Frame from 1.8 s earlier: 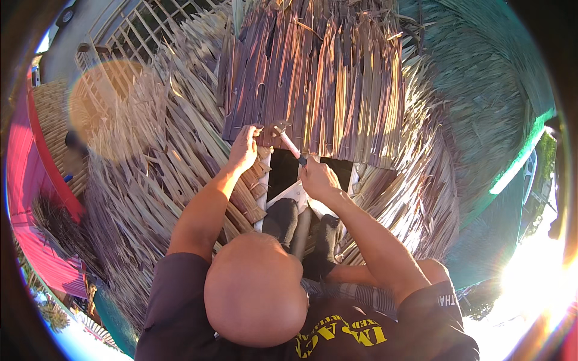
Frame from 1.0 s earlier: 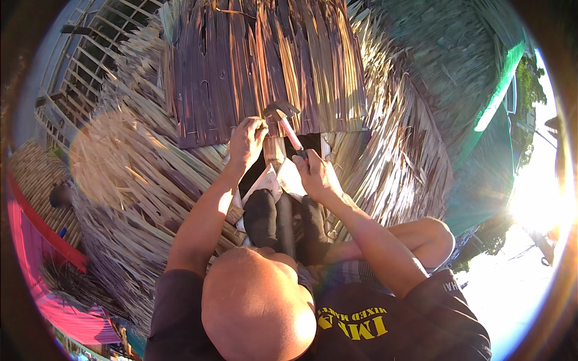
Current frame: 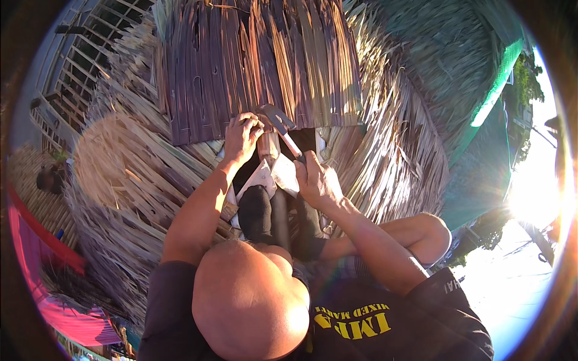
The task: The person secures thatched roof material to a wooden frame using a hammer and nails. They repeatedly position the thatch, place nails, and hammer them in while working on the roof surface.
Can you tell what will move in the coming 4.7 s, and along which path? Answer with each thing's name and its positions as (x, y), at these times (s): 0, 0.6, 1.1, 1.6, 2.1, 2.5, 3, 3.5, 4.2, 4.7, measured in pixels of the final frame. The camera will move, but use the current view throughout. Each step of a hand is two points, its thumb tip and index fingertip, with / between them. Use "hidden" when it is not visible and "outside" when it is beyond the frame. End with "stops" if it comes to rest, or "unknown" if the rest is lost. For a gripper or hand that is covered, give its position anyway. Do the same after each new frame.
claw hammer: (288, 139) (277, 108) (139, 325) outside outside outside outside outside outside hidden
tan and purple thatch panel: hidden hidden outside outside outside outside outside (290, 353) outside hidden
left hand: (259, 129)/(257, 121) (238, 130)/(245, 116) (150, 281)/(141, 271) (312, 343)/(308, 335) (295, 324)/(284, 322) outside outside outside outside unknown
right hand: (296, 165)/(305, 163) (290, 133)/(298, 132) (158, 320)/(140, 306) outside outside outside outside outside outside (85, 251)/(146, 196)

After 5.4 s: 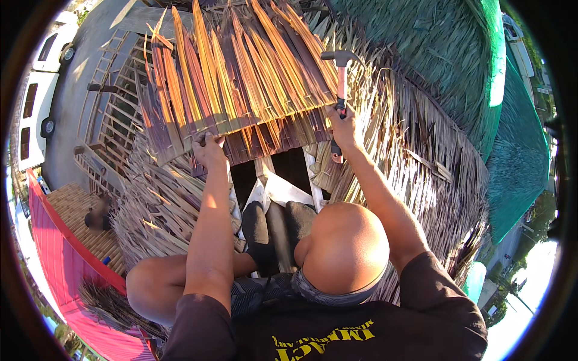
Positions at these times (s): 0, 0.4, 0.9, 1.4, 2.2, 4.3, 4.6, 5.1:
claw hammer: (342, 86) (330, 126) (324, 131) (328, 162) (317, 153) (248, 171) (243, 176) (229, 158)
tan and purple thatch panel: (237, 77) (259, 110) (258, 115) stops
left hand: (208, 132)/(205, 133) (229, 168)/(225, 169) (263, 160)/(262, 159) (305, 159)/(302, 157) (296, 158)/(297, 144) (229, 180)/(226, 178) stops
right hand: (326, 106)/(329, 113) (323, 145)/(328, 146) (320, 151)/(329, 149) (332, 181)/(340, 176) (327, 177)/(334, 173) (266, 183)/(271, 176) (259, 185)/(265, 179) (249, 177)/(254, 170)

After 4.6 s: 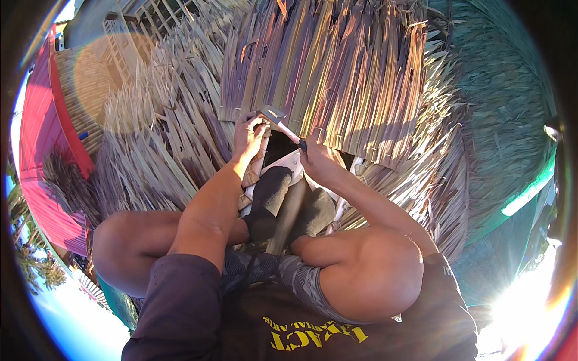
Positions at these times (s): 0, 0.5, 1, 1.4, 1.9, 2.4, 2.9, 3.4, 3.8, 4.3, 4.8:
claw hammer: (288, 133) (289, 108) (286, 132) (282, 116) (120, 60) (88, 312) (179, 353) (177, 346) (186, 344) (192, 344) (199, 352)
tan thatch panel: hidden hidden hidden hidden hidden outside (234, 351) (234, 350) (236, 352) (239, 336) (239, 336)
left hand: (265, 125)/(263, 121) (260, 126)/(262, 119) (253, 127)/(253, 111) (253, 131)/(256, 112) (150, 117)/(143, 112) (136, 320)/(132, 318) (235, 350)/(231, 351) (220, 353)/(219, 354) (223, 357)/(224, 357) (237, 355)/(237, 358) outside
right hand: (300, 153)/(309, 151) (300, 142)/(308, 137) (297, 142)/(304, 138) (304, 141)/(311, 140) (129, 101)/(147, 110) (103, 318)/(99, 307) (173, 350)/(172, 352) (171, 344)/(169, 344) (182, 343)/(179, 342) (189, 343)/(186, 343) (195, 350)/(194, 350)

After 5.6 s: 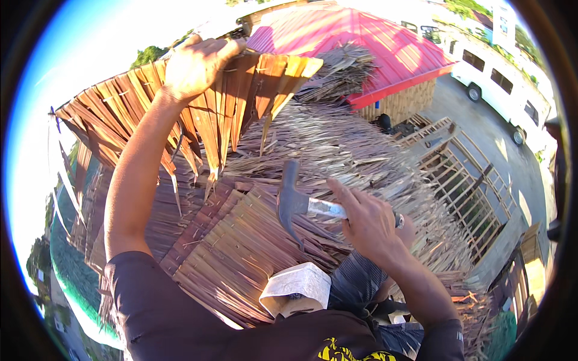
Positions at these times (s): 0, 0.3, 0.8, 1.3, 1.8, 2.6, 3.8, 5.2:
claw hammer: (327, 208) (497, 164) (509, 316) outside outside outside outside outside
reddish-brown thatch panel: (185, 113) (403, 143) (474, 299) (473, 333) (499, 306) (431, 338) stops
left hand: (225, 57)/(237, 45) (463, 123)/(470, 123) (498, 289)/(497, 282) (521, 316)/(521, 315) (525, 284)/(525, 281) (404, 316)/(403, 316) (384, 349)/(386, 349) (431, 322)/(433, 327)
right hand: (345, 215)/(333, 179) (495, 177)/(509, 151) (502, 317)/(508, 316) (481, 354)/(476, 356) outside outside outside outside

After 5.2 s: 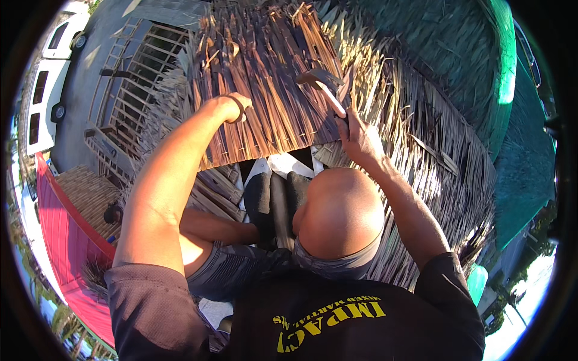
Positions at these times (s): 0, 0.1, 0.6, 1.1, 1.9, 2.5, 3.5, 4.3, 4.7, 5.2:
claw hammer: (332, 100) (296, 73) (146, 310) (165, 330) (52, 227) (235, 127) (258, 165) (252, 167) (244, 162) (251, 165)
left hand: (242, 119)/(251, 103) (185, 93)/(188, 75) (245, 330)/(247, 320) (251, 314)/(245, 305) (92, 238)/(91, 221) (202, 159)/(203, 155) (219, 167)/(215, 165) (239, 167)/(235, 161) (238, 169)/(234, 159) (234, 169)/(228, 157)
right hand: (337, 119)/(346, 112) (316, 95)/(323, 79) (155, 301)/(148, 287) (176, 324)/(164, 308) (95, 266)/(88, 241) (237, 149)/(249, 144) (272, 176)/(274, 168) (263, 177)/(266, 169) (254, 175)/(261, 168) (265, 171)/(267, 163)

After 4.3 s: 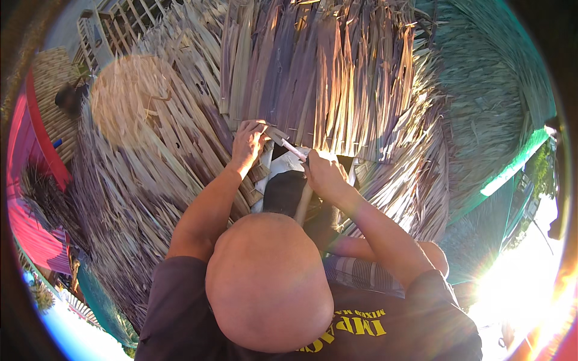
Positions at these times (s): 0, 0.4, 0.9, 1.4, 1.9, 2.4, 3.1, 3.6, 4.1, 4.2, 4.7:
claw hammer: (294, 150) (293, 143) (293, 147) (338, 114) (343, 145) (320, 160) (316, 143) (366, 142) (356, 159) (355, 164) (353, 172)
left hand: (267, 136)/(268, 128) (264, 136)/(265, 123) (258, 134)/(261, 118) (310, 141)/(310, 133) (298, 141)/(297, 135) (294, 144)/(295, 135) (286, 142)/(288, 136) (336, 161)/(337, 153) (334, 148)/(336, 141) (332, 146)/(334, 139) (328, 147)/(330, 142)
right hand: (302, 167)/(309, 161) (302, 165)/(311, 160) (307, 161)/(314, 155) (319, 126)/(323, 136) (339, 162)/(345, 165) (328, 178)/(336, 175) (326, 173)/(333, 164) (346, 149)/(345, 158) (346, 171)/(346, 176) (346, 178)/(347, 181) (336, 190)/(343, 189)

